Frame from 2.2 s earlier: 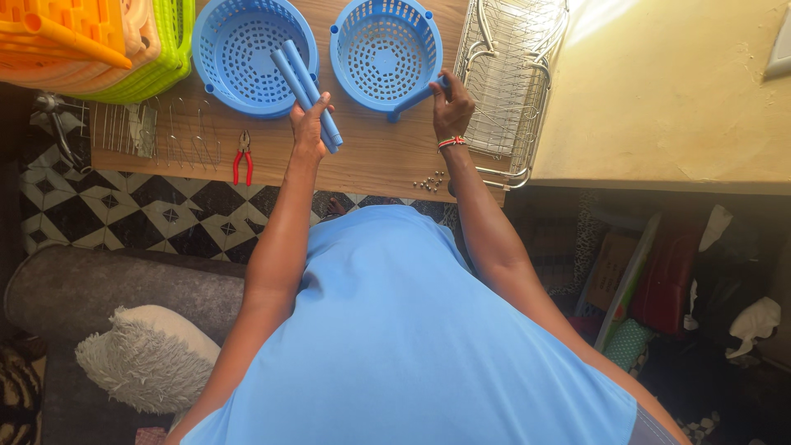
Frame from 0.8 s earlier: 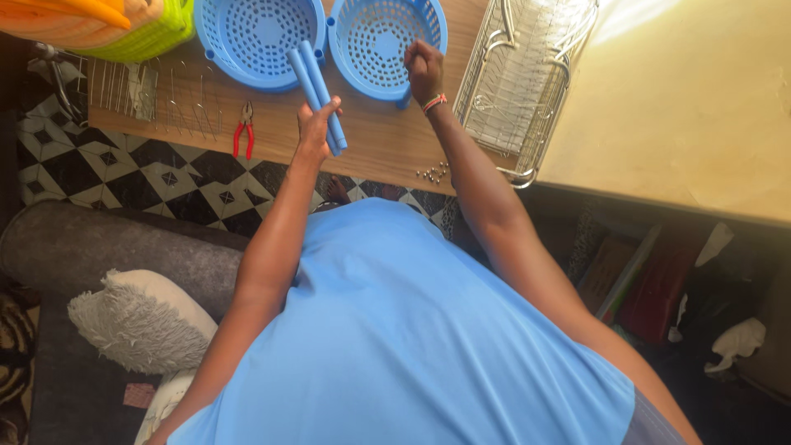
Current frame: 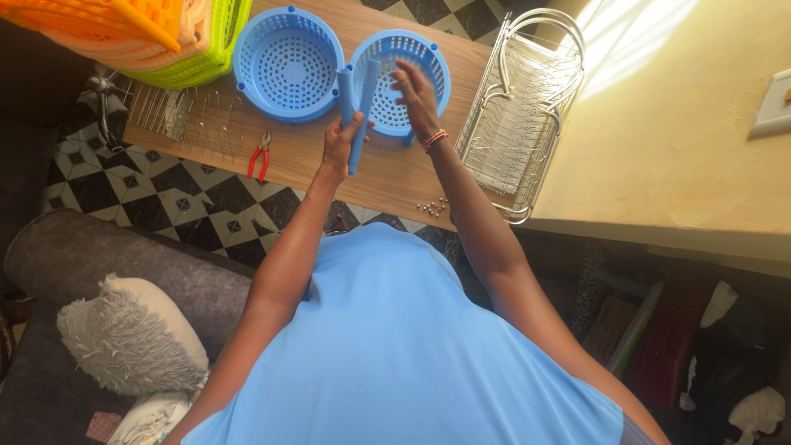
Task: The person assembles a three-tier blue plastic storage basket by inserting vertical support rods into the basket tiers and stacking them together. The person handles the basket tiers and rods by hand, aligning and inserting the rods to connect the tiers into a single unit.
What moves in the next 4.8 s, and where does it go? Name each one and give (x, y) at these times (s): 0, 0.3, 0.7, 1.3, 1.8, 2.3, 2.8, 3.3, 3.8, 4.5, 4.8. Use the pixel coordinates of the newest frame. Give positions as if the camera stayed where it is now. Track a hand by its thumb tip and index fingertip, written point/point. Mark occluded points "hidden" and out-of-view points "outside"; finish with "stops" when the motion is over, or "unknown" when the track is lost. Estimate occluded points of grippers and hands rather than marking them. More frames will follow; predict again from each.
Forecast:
blue plastic support rod: (409, 133) (409, 133) (409, 133) (409, 133) (409, 133) (409, 133) (409, 133) (406, 131) (394, 124) (394, 111) (393, 115)
blue plastic support rod: (363, 114) (381, 121) (428, 66) (443, 59) (443, 58) (445, 48) (431, 39) (428, 44) (434, 46) (459, 49) (458, 57)
blue plastic support rod: (346, 101) (355, 111) (328, 94) (332, 45) (334, 47) (336, 53) (336, 51) (342, 59) (342, 41) (374, 27) (375, 32)
left hand: (359, 116)/(366, 118) (362, 117)/(369, 119) (336, 83)/(327, 67) outside/(327, 20) (329, 7)/(337, 19) (330, 16)/(334, 18) outside/(335, 9) (348, 6)/(350, 33) outside/(344, 9) outside/(378, 1) outside/(377, 4)
right hand: (398, 75)/(396, 64) (402, 78)/(401, 66) (456, 58)/(462, 43) (462, 48)/(467, 41) (462, 45)/(466, 39) (456, 33)/(456, 28) outside/(436, 9) outside/(430, 13) outside/(437, 7) (472, 11)/(465, 9) (471, 18)/(462, 18)

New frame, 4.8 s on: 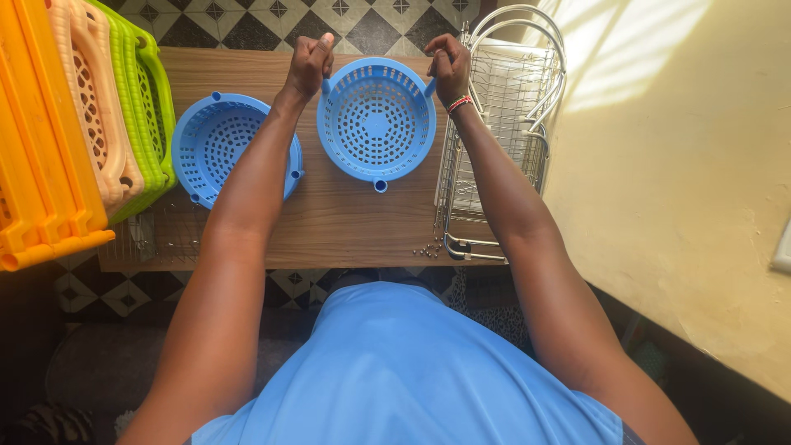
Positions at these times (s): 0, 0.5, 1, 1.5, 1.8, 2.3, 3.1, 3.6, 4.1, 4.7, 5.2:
round blue perforated basket: (376, 120) (376, 116) (366, 151) stops
round blue perforated basket: (235, 152) (235, 152) (235, 152) (235, 152) (235, 152) (235, 152) (231, 152) (229, 141) (234, 110) (326, 93) (402, 96)
blue plastic support rod: (381, 185) (380, 177) (382, 178) (391, 167) (375, 172) stops
blue plastic support rod: (433, 82) (432, 74) (433, 60) (433, 60) (433, 60) (433, 60) (433, 60) (433, 60) (433, 60) hidden hidden
blue plastic support rod: (326, 78) (324, 70) (312, 59) (312, 59) (312, 59) (312, 59) (312, 59) (312, 59) hidden hidden hidden
left hand: (328, 34)/(322, 70) (322, 28)/(326, 62) (371, 134)/(365, 123) (386, 173)/(393, 167) (364, 189)/(355, 173) (244, 235)/(251, 226) (209, 213)/(206, 212) (200, 208)/(188, 200) (180, 197)/(170, 181) (286, 213)/(277, 192) (386, 209)/(373, 194)
right hand: (440, 50)/(429, 51) (437, 48)/(428, 46) (439, 97)/(429, 99) (394, 173)/(384, 170) (388, 174)/(380, 166) (283, 230)/(273, 222) (248, 197)/(253, 192) (254, 194)/(256, 188) (264, 185)/(271, 169) (367, 203)/(384, 164) (466, 169)/(461, 153)

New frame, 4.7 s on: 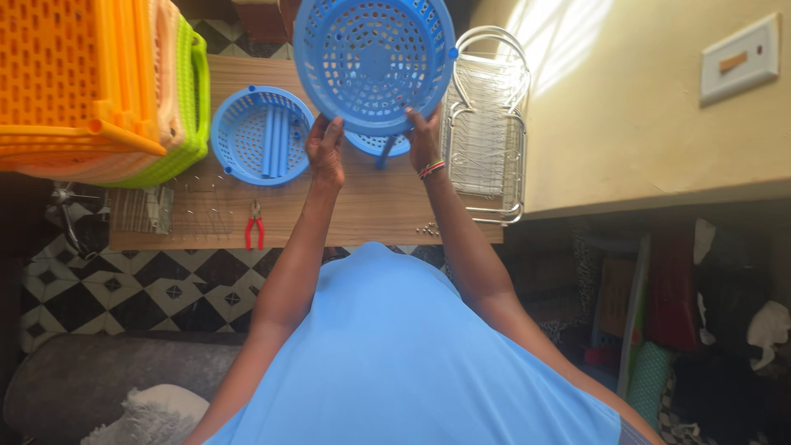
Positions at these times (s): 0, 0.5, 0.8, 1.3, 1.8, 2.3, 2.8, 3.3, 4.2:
round blue perforated basket: (374, 57) (423, 70) (418, 68) (413, 64) (411, 67) (408, 84) stops
left hand: (340, 121)/(333, 110) (418, 137)/(406, 129) (418, 137)/(407, 131) (420, 139)/(408, 134) (368, 115)/(379, 123) (347, 30)/(351, 27) (365, 39)/(363, 24) (368, 28)/(367, 18) (364, 32)/(367, 26)
right hand: (409, 110)/(421, 91) (483, 106)/(478, 99) (480, 103)/(475, 97) (478, 102)/(473, 94) (475, 97)/(484, 70) (468, 93)/(477, 57) (466, 68)/(470, 55) (472, 44)/(460, 41) (464, 38)/(462, 46)

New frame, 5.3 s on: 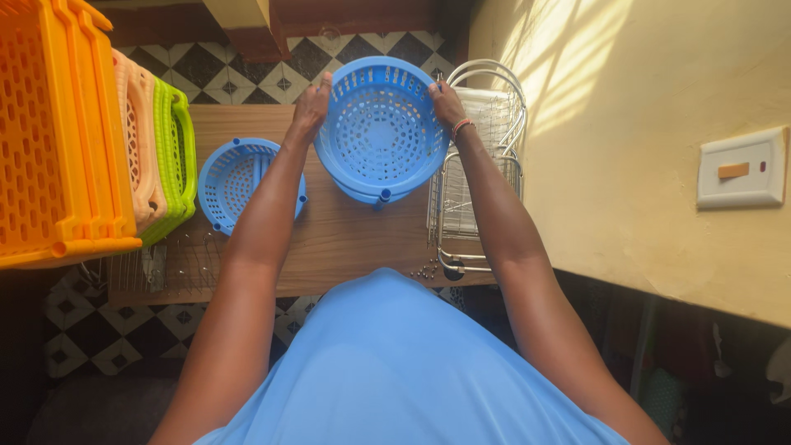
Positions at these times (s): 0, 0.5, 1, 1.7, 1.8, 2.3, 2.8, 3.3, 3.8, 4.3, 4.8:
round blue perforated basket: (373, 194) (373, 194) (373, 194) (373, 194) (373, 194) (373, 194) (373, 194) (370, 194) (362, 195) (354, 189) (347, 194)
round blue perforated basket: (382, 125) (380, 128) (391, 125) (395, 143) (394, 142) (394, 135) (388, 144) (374, 136) (378, 142) (376, 137) (370, 138)
blue plastic support rod: (382, 200) (382, 200) (382, 200) (382, 200) (382, 200) (382, 200) (382, 200) (402, 196) (406, 202) hidden hidden
left hand: (327, 72)/(328, 100) (338, 85)/(325, 98) (348, 167)/(339, 161) (375, 189)/(399, 200) (375, 190)/(398, 200) (376, 186)/(398, 192) (384, 197)/(386, 182) (320, 191)/(298, 174) (309, 157)/(313, 138) (292, 131)/(312, 122) (332, 125)/(310, 126)
right hand: (432, 83)/(429, 89) (430, 87)/(432, 91) (453, 116)/(448, 107) (454, 127)/(450, 118) (453, 127)/(450, 117) (452, 124)/(449, 117) (416, 173)/(447, 160) (428, 152)/(425, 146) (412, 183)/(437, 167) (411, 178)/(435, 165) (409, 177)/(430, 165)

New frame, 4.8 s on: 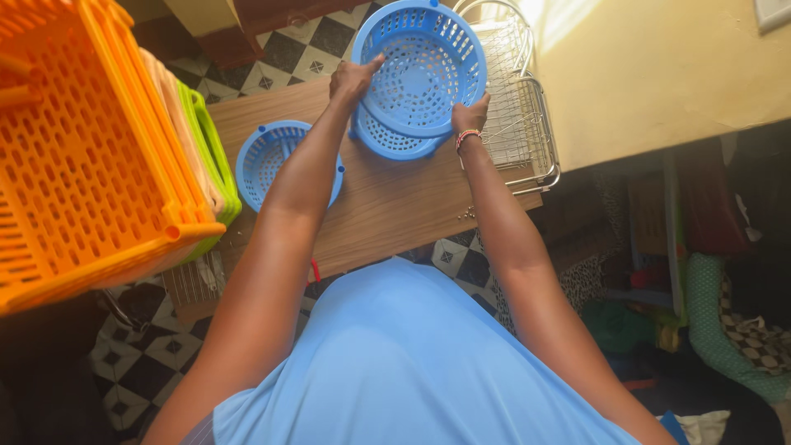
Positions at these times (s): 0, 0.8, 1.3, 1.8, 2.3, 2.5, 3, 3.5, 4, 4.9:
round blue perforated basket: (418, 69) (415, 73) (416, 76) (417, 86) (422, 78) (424, 71) (434, 67) (424, 55) (413, 85) (413, 85)
blue plastic support rod: hidden hidden (443, 143) (445, 151) (446, 148) (447, 142) (414, 150) (400, 142) hidden hidden
blue plastic support rod: (355, 125) (358, 126) (360, 127) (363, 139) hidden hidden hidden hidden hidden hidden
left hand: (385, 58)/(357, 71) (376, 57)/(354, 73) (371, 52)/(353, 73) (372, 60)/(352, 84) (369, 47)/(350, 65) (358, 53)/(326, 66) (386, 87)/(365, 76) (380, 89)/(350, 74) (396, 91)/(373, 74) (338, 180)/(323, 168)
right hand: (460, 103)/(478, 87) (453, 84)/(498, 69) (470, 81)/(484, 65) (473, 88)/(471, 80) (474, 89)/(470, 85) (478, 90)/(471, 88) (509, 60)/(496, 66) (479, 35)/outside (490, 40)/(485, 22) (388, 177)/(374, 173)

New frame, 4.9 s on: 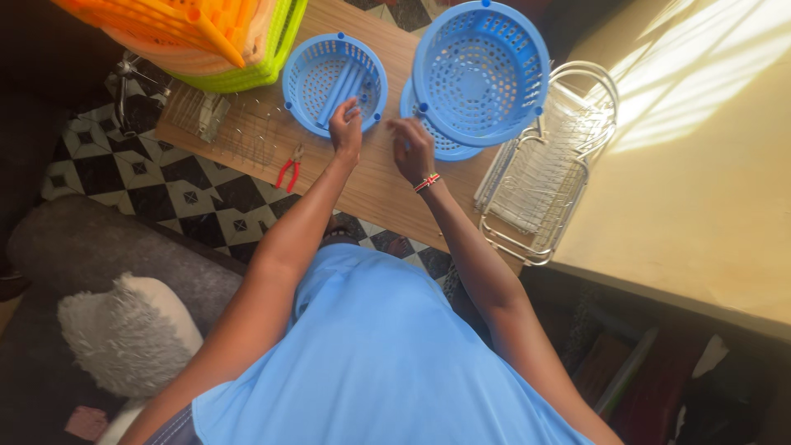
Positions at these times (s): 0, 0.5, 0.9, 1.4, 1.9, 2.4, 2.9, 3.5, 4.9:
round blue perforated basket: (442, 133) (442, 133) (442, 133) (442, 133) (442, 133) (442, 133) (442, 133) (442, 133) (416, 121)
blue plastic support rod: (351, 94) (351, 94) (351, 94) (350, 102) (343, 100) (354, 77) (466, 87) (459, 109) (404, 50)
pair of blue plastic support rods: (337, 95) (337, 95) (337, 95) (338, 95) (332, 90) (318, 66) (391, 83) (403, 95) (373, 60)
left hand: (359, 115)/(355, 97) (289, 127)/(281, 116) (296, 117)/(298, 109) (319, 92)/(313, 86) (319, 93)/(316, 90) (328, 91)/(323, 80) (408, 108)/(401, 104) (423, 114)/(423, 113) (396, 73)/(396, 75)
right hand: (401, 134)/(392, 120) (341, 134)/(347, 137) (347, 130)/(367, 134) (320, 97)/(342, 97) (316, 102)/(327, 95) (328, 101)/(342, 86) (472, 116)/(493, 121) (468, 91)/(472, 96) (426, 130)/(435, 114)

